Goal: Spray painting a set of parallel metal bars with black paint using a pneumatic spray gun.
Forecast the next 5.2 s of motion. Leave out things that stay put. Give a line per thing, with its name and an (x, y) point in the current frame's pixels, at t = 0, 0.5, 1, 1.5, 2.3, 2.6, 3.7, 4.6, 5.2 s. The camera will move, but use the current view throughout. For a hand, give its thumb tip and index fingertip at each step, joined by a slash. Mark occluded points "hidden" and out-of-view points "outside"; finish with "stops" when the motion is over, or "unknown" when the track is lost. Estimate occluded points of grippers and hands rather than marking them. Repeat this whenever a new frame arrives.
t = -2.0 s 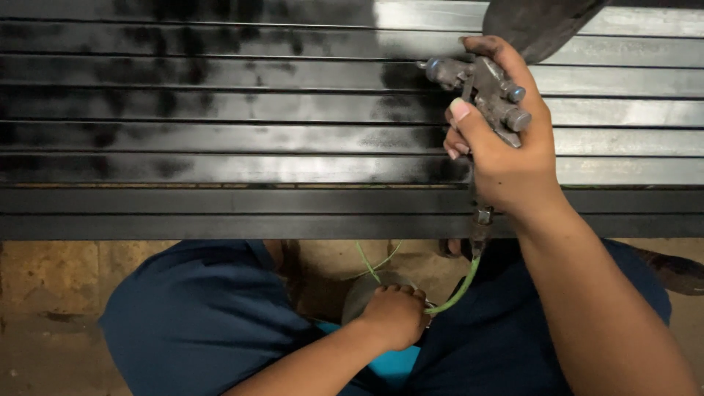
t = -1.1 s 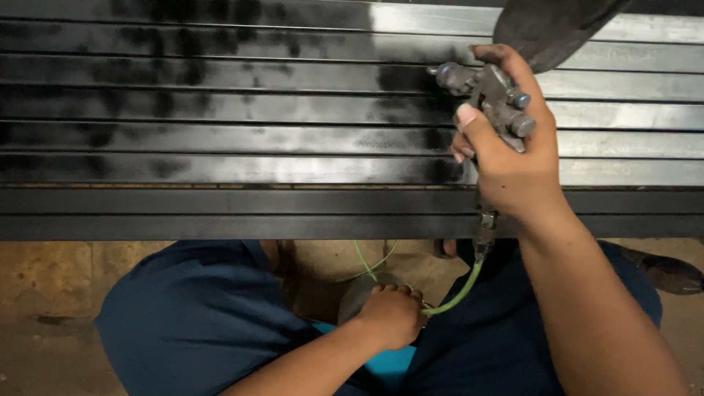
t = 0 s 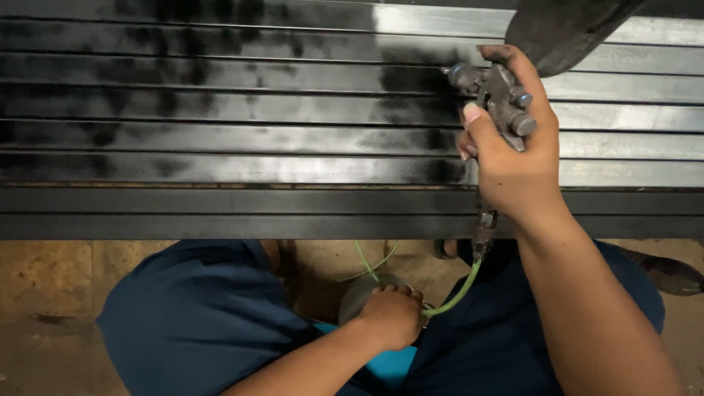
gray pneumatic spray gun with paint cup and green hose: (502, 93) (507, 95) (476, 87) (473, 79) (474, 73) (476, 72) (481, 74) (470, 79) (465, 87)
right hand: (475, 100)/(478, 56) (477, 102)/(484, 57) (449, 100)/(452, 51) (445, 92)/(447, 44) (446, 86)/(450, 33) (450, 87)/(454, 35) (455, 87)/(460, 34) (446, 93)/(446, 41) (439, 101)/(436, 50)

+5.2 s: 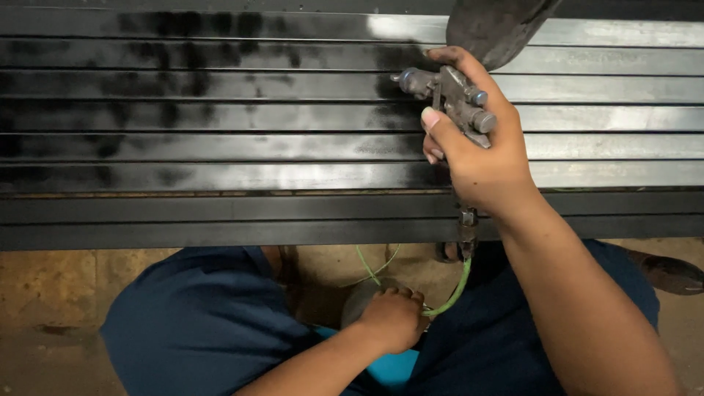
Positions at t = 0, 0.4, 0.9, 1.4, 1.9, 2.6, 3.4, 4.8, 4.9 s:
gray pneumatic spray gun with paint cup and green hose: (455, 92) (459, 94) (502, 90) (501, 89) (513, 83) (512, 79) (510, 76) (512, 71) (516, 72)
left hand: (428, 316)/(418, 300) (429, 319)/(418, 303) (430, 318)/(419, 304) (434, 318)/(421, 303) (442, 313)/(421, 304) (442, 312)/(421, 306) (442, 312)/(421, 307) (441, 318)/(424, 297) (442, 318)/(425, 301)
right hand: (430, 107)/(426, 58) (432, 107)/(429, 60) (479, 103)/(480, 57) (472, 101)/(476, 54) (487, 94)/(493, 45) (485, 90)/(493, 41) (483, 90)/(493, 38) (477, 84)/(488, 29) (481, 85)/(491, 29)

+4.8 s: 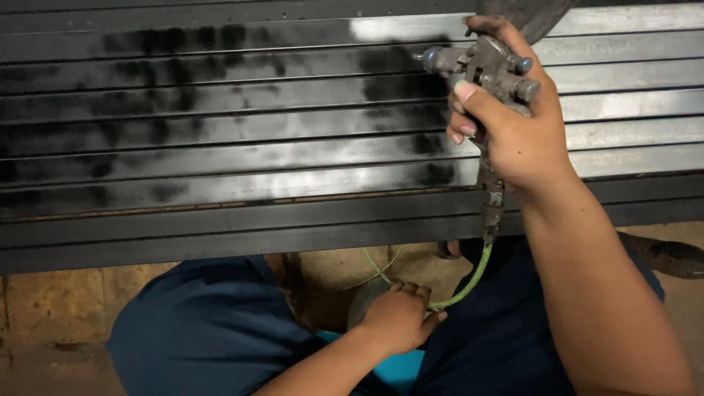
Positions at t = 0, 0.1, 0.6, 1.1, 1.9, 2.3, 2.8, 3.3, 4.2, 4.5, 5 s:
gray pneumatic spray gun with paint cup and green hose: (494, 68) (498, 68) (488, 71) (503, 65) (562, 42) (565, 30) (528, 33) (515, 32) (516, 34) (525, 32) (524, 32)
left hand: (444, 316)/(427, 296) (445, 316)/(428, 299) (445, 318)/(428, 300) (445, 319)/(427, 297) (444, 312)/(435, 291) (456, 322)/(452, 292) stops
right hand: (460, 82)/(466, 27) (464, 84)/(470, 27) (455, 89)/(458, 31) (477, 84)/(480, 25) (542, 41)/outside (531, 39)/outside (506, 43)/outside (492, 40)/outside (493, 43)/outside (504, 43)/outside (501, 43)/outside

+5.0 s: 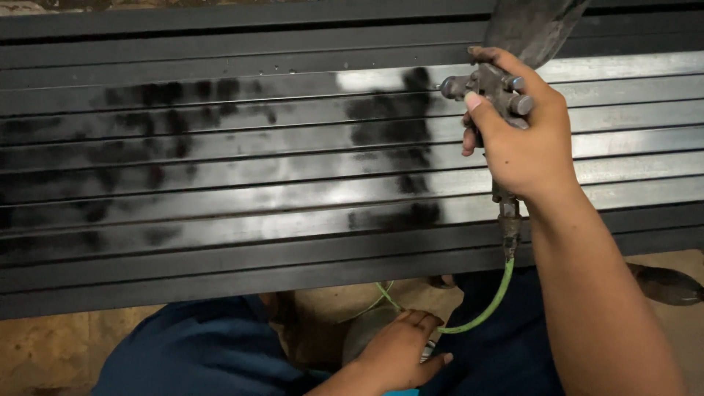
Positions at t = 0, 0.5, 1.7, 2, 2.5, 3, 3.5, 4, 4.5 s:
gray pneumatic spray gun with paint cup and green hose: (493, 88) (489, 83) (479, 75) (468, 77) (435, 77) (406, 75) (400, 73) (424, 72) (456, 70)
left hand: (451, 358)/(442, 324) (451, 358)/(438, 324) (448, 355)/(435, 319) (448, 356)/(435, 322) (447, 353)/(432, 325) (447, 354)/(428, 333) (447, 352)/(429, 328) (448, 353)/(427, 339) (448, 354)/(432, 324)
right hand: (473, 97)/(470, 55) (471, 91)/(467, 48) (461, 84)/(455, 40) (449, 87)/(444, 41) (417, 85)/(409, 43) (388, 85)/(376, 43) (382, 84)/(371, 39) (405, 83)/(398, 37) (435, 82)/(429, 35)

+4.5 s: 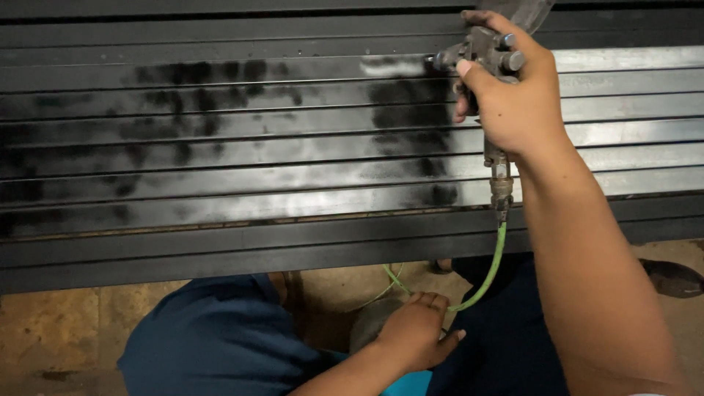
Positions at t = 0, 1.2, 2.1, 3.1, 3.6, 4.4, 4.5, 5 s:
gray pneumatic spray gun with paint cup and green hose: (485, 53) (439, 52) (438, 47) (497, 50) (456, 53) (431, 52) (429, 53) (433, 57)
right hand: (464, 65)/(460, 19) (421, 68)/(413, 22) (417, 60)/(428, 16) (475, 61)/(483, 21) (438, 69)/(438, 22) (414, 69)/(412, 25) (411, 70)/(411, 26) (415, 75)/(403, 30)

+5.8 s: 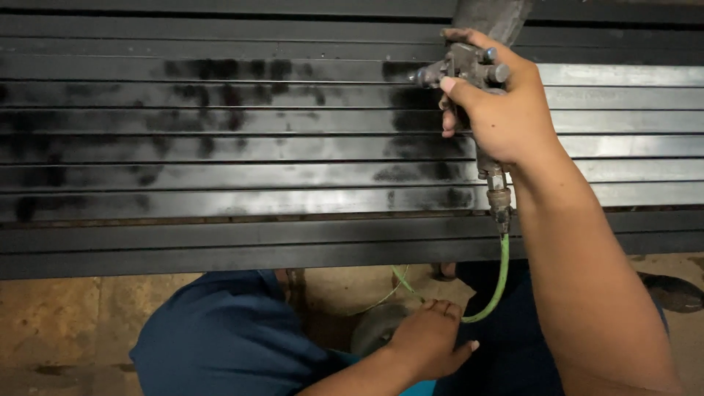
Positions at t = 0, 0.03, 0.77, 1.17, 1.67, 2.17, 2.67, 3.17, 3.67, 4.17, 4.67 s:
gray pneumatic spray gun with paint cup and green hose: (469, 67) (470, 68) (469, 71) (480, 70) (505, 75) (507, 77) (517, 76) (502, 71) (502, 68) (507, 65) (489, 70)
right hand: (445, 81)/(441, 37) (448, 81)/(443, 38) (448, 82)/(443, 41) (461, 82)/(455, 41) (486, 87)/(480, 44) (484, 89)/(482, 46) (498, 89)/(497, 44) (480, 85)/(475, 38) (481, 83)/(475, 38) (487, 81)/(484, 36) (464, 86)/(461, 39)

